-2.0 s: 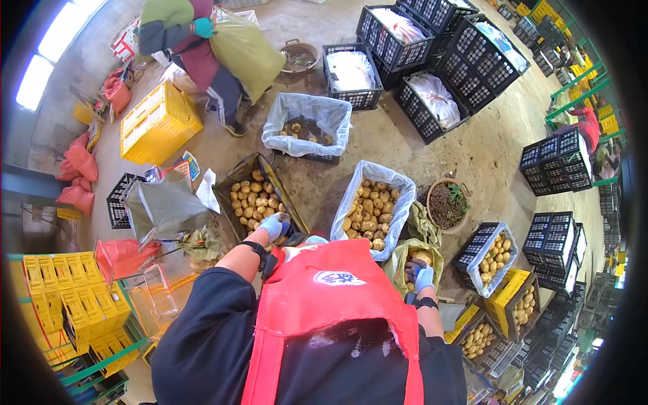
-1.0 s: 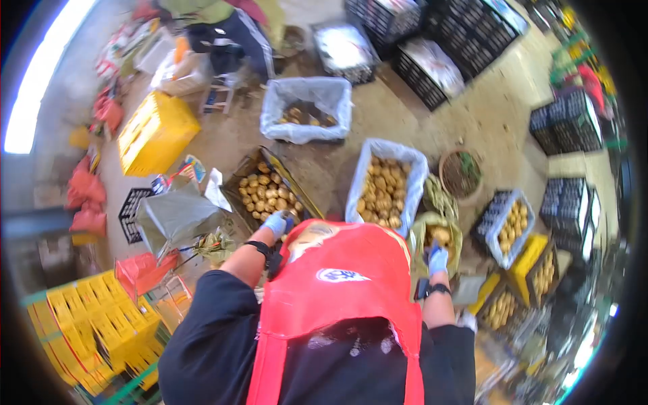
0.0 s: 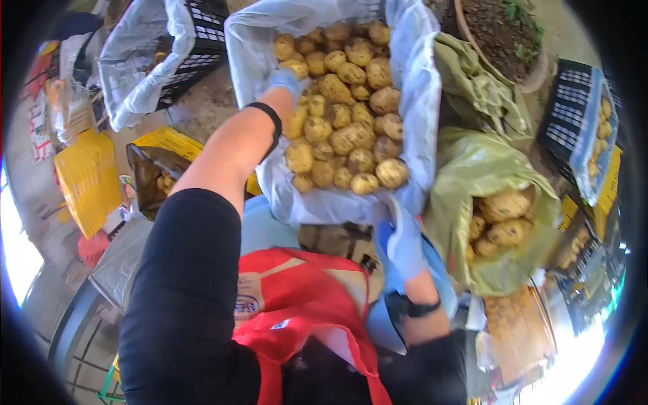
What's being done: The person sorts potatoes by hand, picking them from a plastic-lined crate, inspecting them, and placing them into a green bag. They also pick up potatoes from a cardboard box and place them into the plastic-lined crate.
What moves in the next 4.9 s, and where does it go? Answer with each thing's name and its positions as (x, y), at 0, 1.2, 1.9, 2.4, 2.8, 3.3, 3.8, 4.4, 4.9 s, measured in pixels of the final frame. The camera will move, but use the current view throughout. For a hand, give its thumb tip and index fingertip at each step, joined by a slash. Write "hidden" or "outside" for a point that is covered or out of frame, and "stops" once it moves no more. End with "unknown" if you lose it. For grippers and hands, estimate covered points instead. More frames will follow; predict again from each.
round yellow potato: (294, 70) (333, 279) (349, 253) (252, 290) hidden hidden hidden hidden hidden
oblong yellow potato: hidden hidden hidden hidden hidden (340, 108) (376, 159) (356, 261) (355, 250)
left hand: (296, 98)/(308, 81) (340, 293)/(339, 264) (353, 269)/(355, 244) (262, 296)/(253, 282) (192, 231)/(184, 225) (331, 108)/(332, 78) (367, 161)/(382, 140) (345, 283)/(360, 258) (355, 277)/(368, 248)
right hand: (382, 218)/(384, 201) (349, 285)/(344, 273) (354, 256)/(358, 242) (345, 258)/(339, 248) (355, 267)/(352, 258) (358, 269)/(367, 257) (370, 263)/(391, 243) (379, 266)/(377, 254) (375, 261)/(376, 241)

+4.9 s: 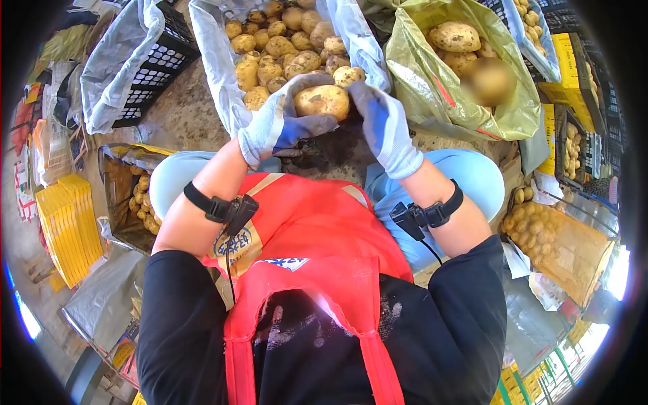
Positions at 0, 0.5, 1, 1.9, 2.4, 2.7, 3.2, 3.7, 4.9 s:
oblong yellow potato: (322, 102) (126, 176) hidden hidden hidden hidden hidden hidden hidden
dirt-speckled yellow potato: hidden hidden hidden (272, 23) (298, 83) (316, 169) (336, 194) (337, 230) (328, 191)
dirt-speckled oval potato: hidden hidden hidden hidden (374, 91) (368, 122) (348, 144) (342, 163) (334, 141)
left hand: (332, 121)/(332, 82) (126, 177)/(129, 166) (240, 37)/(247, 19) (269, 32)/(269, 26) (291, 95)/(308, 58) (291, 151)/(323, 135) (335, 157)/(347, 150) (343, 196)/(364, 186) (332, 166)/(320, 114)
right hand: (347, 94)/(343, 89) (343, 153)/(336, 146) (351, 128)/(351, 102) (364, 112)/(365, 86) (367, 86)/(361, 67) (356, 112)/(354, 107) (346, 135)/(358, 123) (355, 151)/(354, 124) (362, 142)/(360, 121)

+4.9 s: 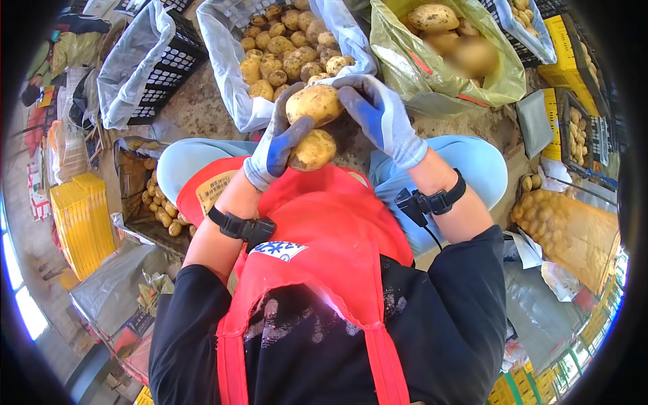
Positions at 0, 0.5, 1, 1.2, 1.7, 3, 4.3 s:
dirt-speckled yellow potato: (312, 150) (332, 111) (332, 118) (328, 123) (105, 197) hidden hidden
dirt-speckled oval potato: (314, 104) (285, 74) (341, 172) (339, 178) (140, 214) hidden hidden
large potato with dirt patches: hidden hidden hidden hidden hidden (269, 45) (332, 107)
left hand: (311, 123)/(304, 87) (281, 89)/(274, 68) (345, 149)/(324, 97) (350, 152)/(318, 97) (113, 213)/(123, 187) (269, 60)/(271, 32) (315, 91)/(335, 83)
right hand: (336, 101)/(336, 87) (348, 85)/(323, 97) (338, 104)/(342, 89) (329, 107)/(332, 93) (334, 140)/(329, 136) (325, 95)/(331, 77) (358, 86)/(357, 75)

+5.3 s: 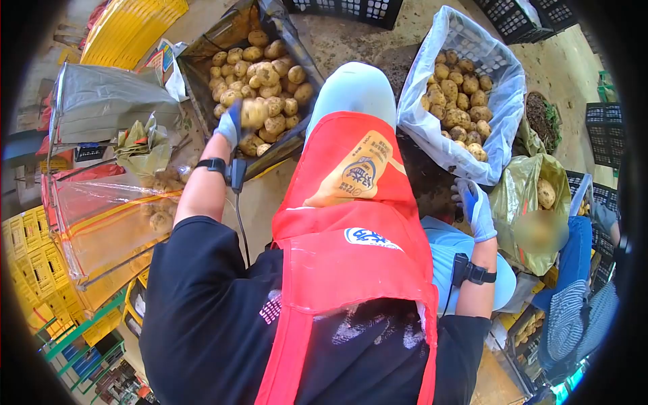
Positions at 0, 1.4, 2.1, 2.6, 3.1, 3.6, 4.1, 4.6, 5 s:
large potato with dirt patches: (252, 113) (305, 32) (479, 185) (480, 191) (475, 122) hidden hidden hidden hidden
left hand: (239, 98)/(247, 101) (312, 48)/(300, 18) (470, 208)/(490, 166) (465, 203)/(493, 175) (477, 148)/(475, 96) (251, 85)/(254, 89) (467, 68)/(463, 67) (427, 98)/(421, 103) (450, 99)/(447, 86)
right hand: (463, 183)/(457, 182) (461, 167)/(455, 161) (487, 204)/(485, 191) (484, 201)/(486, 184) (477, 190)/(473, 185) (468, 192)/(468, 183) (476, 191)/(477, 188) (483, 190)/(483, 186) (482, 182)/(481, 177)

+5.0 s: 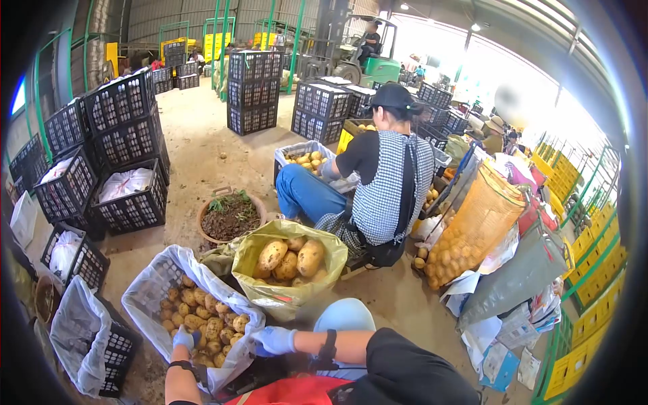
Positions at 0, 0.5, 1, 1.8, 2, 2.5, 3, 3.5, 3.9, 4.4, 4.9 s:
large oval golden potato: hidden (252, 363) (256, 365) (257, 375) (240, 373) (252, 370) outside hidden hidden hidden hidden
plump golden potato: hidden hidden hidden hidden hidden hidden hidden hidden hidden (190, 317) (175, 325)
left hand: (196, 333)/(187, 329) (220, 352)/(230, 350) (233, 356)/(241, 350) (253, 381)/(238, 366) (229, 378)/(227, 367) (267, 381)/(236, 360) outside outside (114, 378)/(109, 365) (117, 345)/(125, 332) (132, 338)/(135, 332)
right hand: (253, 346)/(251, 341) (247, 352)/(246, 362) (257, 357)/(257, 355) (257, 344)/(254, 350) (259, 365)/(251, 361) (264, 378)/(247, 354) (207, 344)/(207, 331) (199, 300)/(195, 290) (182, 299)/(169, 261) (198, 329)/(191, 310) (171, 333)/(172, 323)

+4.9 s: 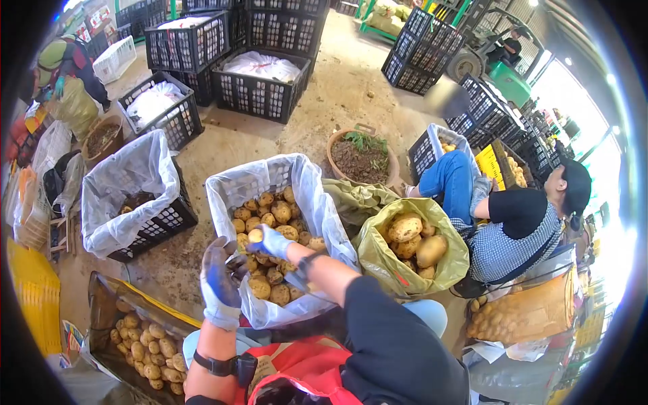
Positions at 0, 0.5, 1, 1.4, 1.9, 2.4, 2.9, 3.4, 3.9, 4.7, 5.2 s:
plump golden potato: (257, 237) (336, 316) (345, 338) (343, 331) (177, 330) (140, 350) hidden hidden hidden hidden hidden
oblong pale yellow potato: hidden hidden hidden hidden hidden (285, 231) (277, 239) (324, 320) (326, 329) hidden hidden
left hand: (219, 250)/(222, 239) (332, 333)/(324, 306) (356, 361)/(336, 324) (354, 350)/(330, 312) (172, 338)/(157, 304) (134, 352)/(136, 354) (139, 296)/(133, 277) (322, 330)/(319, 312) (328, 344)/(315, 315) (154, 352)/(141, 350) (124, 310)/(121, 299)
right hand: (248, 244)/(253, 232) (337, 301)/(331, 293) (366, 319)/(352, 310) (349, 331)/(353, 312) (287, 272)/(288, 260) (285, 244)/(294, 219) (279, 231)/(275, 233) (341, 301)/(331, 294) (348, 317)/(335, 308) (271, 236)/(276, 231) (267, 234)/(282, 223)

